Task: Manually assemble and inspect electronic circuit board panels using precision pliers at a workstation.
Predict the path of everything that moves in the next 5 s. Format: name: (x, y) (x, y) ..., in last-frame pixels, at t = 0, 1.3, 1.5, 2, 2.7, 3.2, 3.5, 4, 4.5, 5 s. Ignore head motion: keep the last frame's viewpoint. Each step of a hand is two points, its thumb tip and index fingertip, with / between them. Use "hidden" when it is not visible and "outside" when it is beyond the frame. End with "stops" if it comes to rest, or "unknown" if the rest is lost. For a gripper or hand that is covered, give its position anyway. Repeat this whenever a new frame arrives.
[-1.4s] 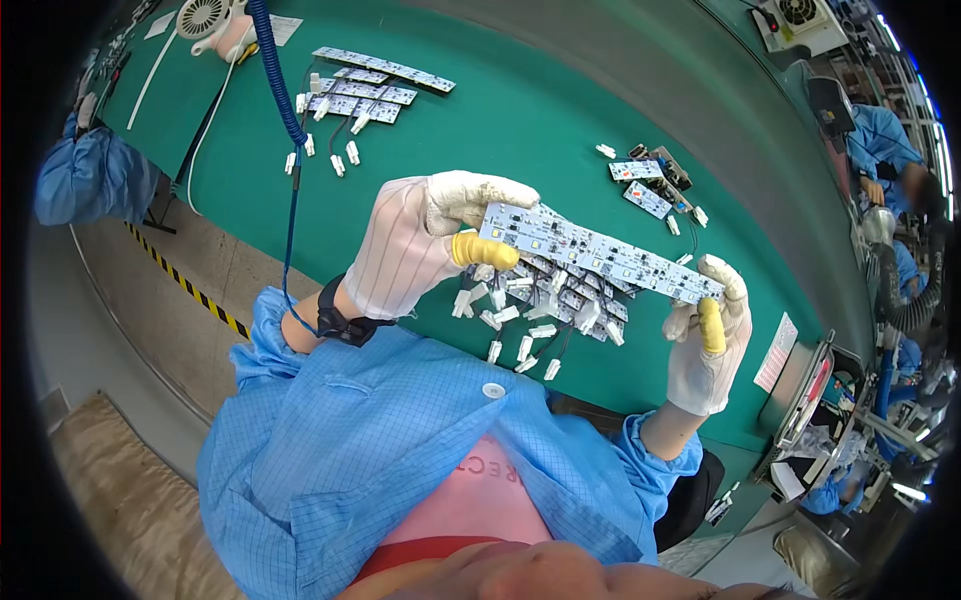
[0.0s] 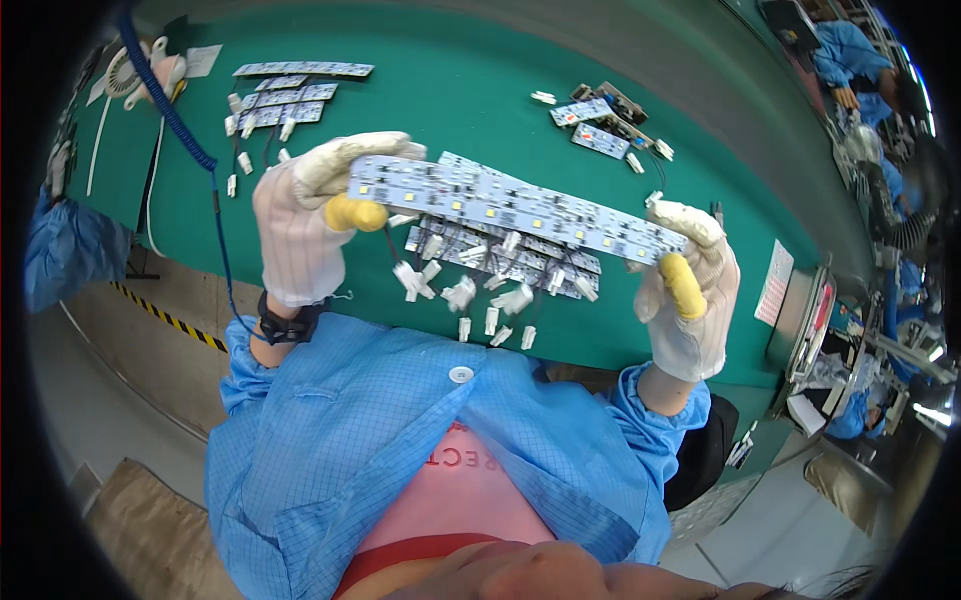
white LED circuit board panel with wires: (518, 208) (489, 191) (485, 194) (475, 197) (480, 201) (491, 199) (497, 202) (500, 195) (498, 196) (488, 194)
pliers with black and yellow handles: (718, 214) (708, 231) (696, 250) (661, 262) (654, 260) (653, 247) (645, 244) (640, 237) (653, 246) (656, 249)
left hand: (387, 191)/(397, 135) (326, 146)/(361, 122) (336, 140)/(368, 117) (335, 150)/(355, 123) (346, 159)/(363, 125) (377, 162)/(380, 124) (380, 163)/(390, 124) (389, 149)/(407, 125) (385, 155)/(401, 123) (368, 154)/(387, 120)
right hand: (657, 254)/(654, 215) (706, 254)/(721, 228) (685, 262)/(699, 241) (647, 285)/(678, 246) (647, 288)/(675, 242) (644, 275)/(675, 227) (639, 272)/(669, 221) (639, 258)/(656, 220) (643, 268)/(666, 219) (650, 269)/(674, 223)

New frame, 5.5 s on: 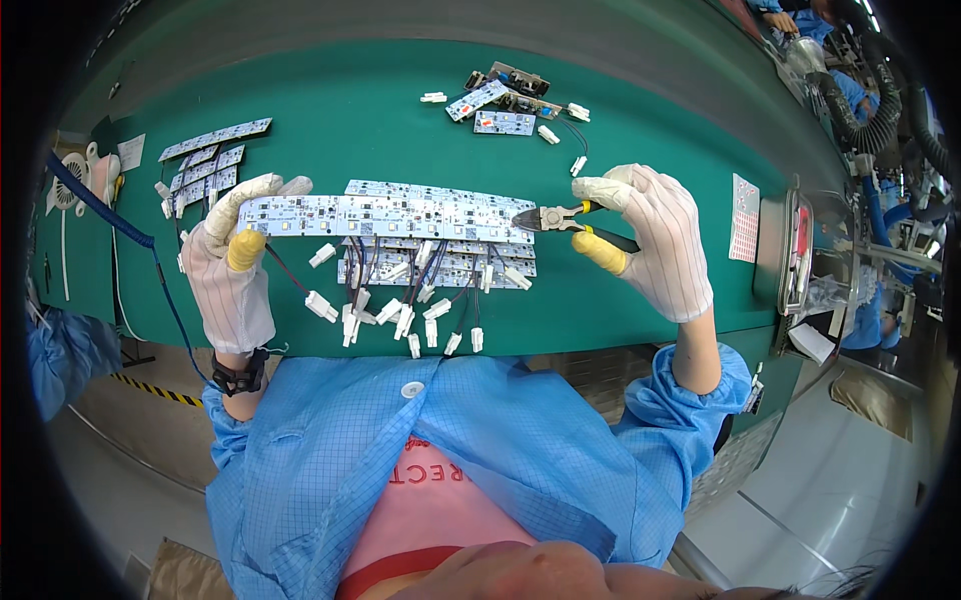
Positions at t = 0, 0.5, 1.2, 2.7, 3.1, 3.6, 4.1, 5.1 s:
white LED circuit board panel with wires: (384, 217) (385, 218) (393, 211) (415, 210) (402, 205) (398, 201) (426, 208) (426, 194)
pliers with black and yellow handles: (574, 219) (572, 220) (626, 163) (658, 183) stops
left hand: (258, 221)/(266, 179) (256, 214)/(269, 175) (276, 211)/(284, 173) (271, 246)/(281, 181) (253, 207)/(263, 167) (254, 220)/(254, 166) (307, 284)/(288, 195) (283, 264)/(296, 176)
right hand: (572, 245)/(585, 190) (573, 245)/(584, 196) (616, 181)/(626, 153) (571, 208)/(568, 168) (551, 214)/(538, 172) (549, 211)/(537, 171) (562, 179)/(550, 152) (572, 176)/(552, 153)

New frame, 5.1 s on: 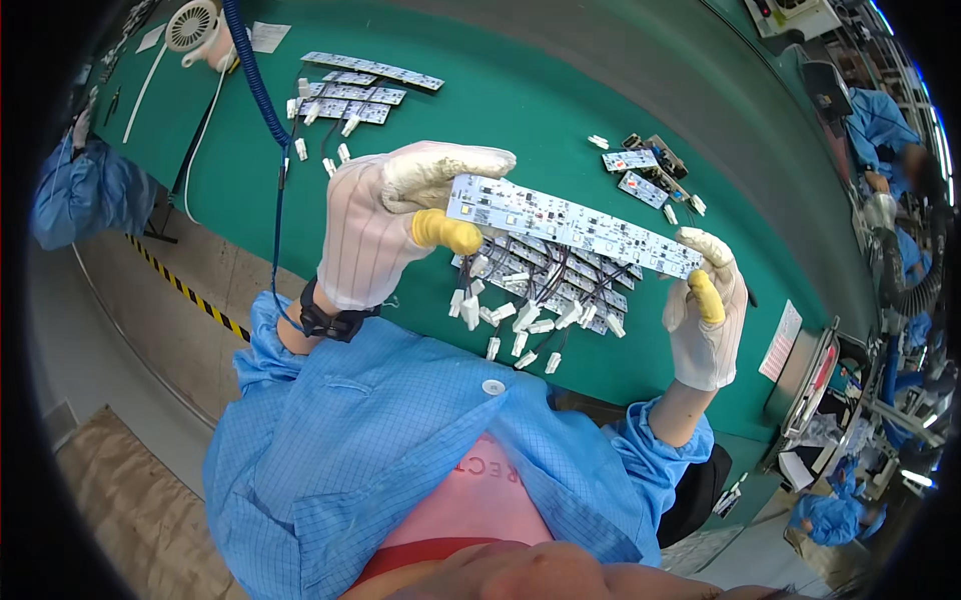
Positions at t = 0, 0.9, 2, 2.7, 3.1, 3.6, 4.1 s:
white LED circuit board panel with wires: (581, 228) (537, 211) (553, 198) (383, 60) (368, 67) hidden hidden
stack of wired circuit board panels: (356, 90) (356, 90) (356, 90) (356, 90) (352, 88) outside outside
left hand: (476, 236)/(488, 158) (449, 136)/(453, 105) (433, 156)/(458, 140) (335, 59)/(351, 15) (327, 146)/(345, 67) outside outside
right hand: (700, 265)/(681, 237) (672, 307)/(654, 248) (681, 259)/(661, 252) (647, 263)/(644, 231) (640, 286)/(640, 252) (632, 297)/(616, 273) (624, 306)/(611, 285)

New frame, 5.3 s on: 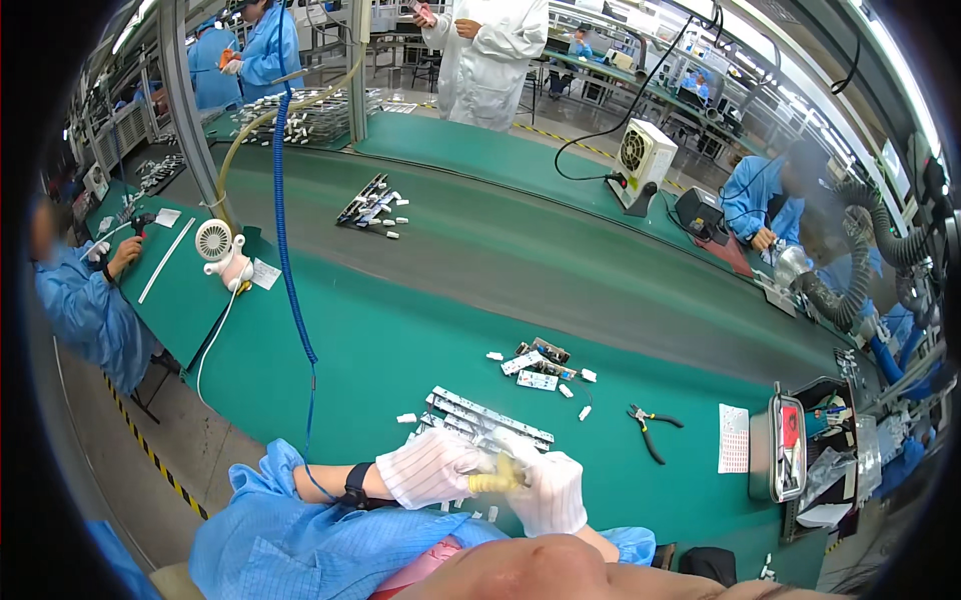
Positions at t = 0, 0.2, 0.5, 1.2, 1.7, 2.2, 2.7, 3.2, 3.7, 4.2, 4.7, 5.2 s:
left hand: (489, 489)/(482, 479) (493, 490)/(482, 483) (473, 490)/(461, 488) (462, 519)/(450, 514) (471, 506)/(479, 489) (477, 508)/(488, 492) (471, 507)/(492, 431) (418, 505)/(416, 479) (452, 469)/(458, 417) (429, 470)/(433, 446) (423, 417)/(425, 387) (422, 404)/(423, 369)
right hand: (500, 463)/(501, 429) (499, 463)/(496, 428) (486, 463)/(471, 424) (459, 468)/(462, 424) (560, 457)/(497, 387) (560, 467)/(489, 450) (515, 472)/(519, 401) (348, 496)/(345, 437) (470, 498)/(496, 420) (548, 440)/(551, 424) (543, 439)/(552, 427) (561, 425)/(572, 416)

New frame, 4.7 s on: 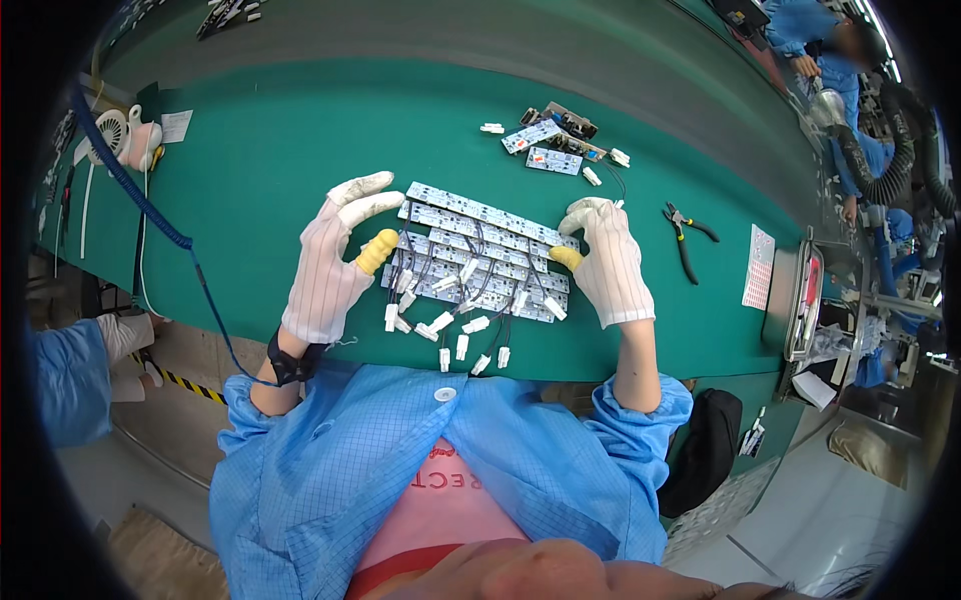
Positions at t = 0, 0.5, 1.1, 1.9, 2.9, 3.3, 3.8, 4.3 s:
white LED circuit board panel with wires: (493, 216) (478, 230) (490, 249) (491, 258) (488, 263) (476, 260) (464, 257) (461, 262)
left hand: (397, 239)/(393, 194) (391, 224)/(386, 168) (378, 265)/(383, 206) (404, 302)/(388, 231) (409, 310)/(390, 235) (386, 306)/(380, 228) (362, 288)/(362, 222) (350, 289)/(350, 216)
right hand: (559, 241)/(570, 225) (599, 239)/(613, 225) (620, 252)/(618, 223) (644, 261)/(624, 222) (642, 253)/(629, 224) (638, 262)/(628, 227) (629, 267)/(617, 225) (616, 267)/(616, 224)

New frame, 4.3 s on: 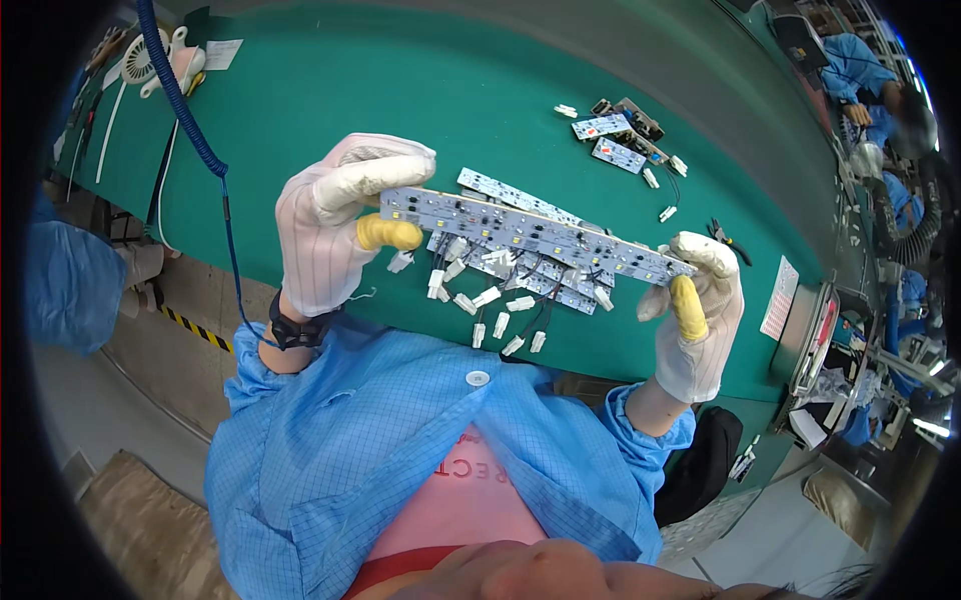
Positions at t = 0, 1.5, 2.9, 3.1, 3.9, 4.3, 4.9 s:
white LED circuit board panel with wires: (538, 237) (525, 228) (540, 227) (531, 207) (527, 198) (525, 200) (516, 201)
left hand: (417, 244)/(424, 166) (407, 224)/(410, 163) (438, 274)/(436, 171) (425, 213)/(417, 143) (414, 170)/(410, 120) (408, 191)/(416, 132) (373, 145)/(394, 133)
right hand: (679, 273)/(680, 232) (668, 274)/(666, 233) (667, 241)/(658, 206) (666, 249)/(659, 214) (662, 268)/(655, 223) (660, 233)/(644, 202) (646, 245)/(624, 249)

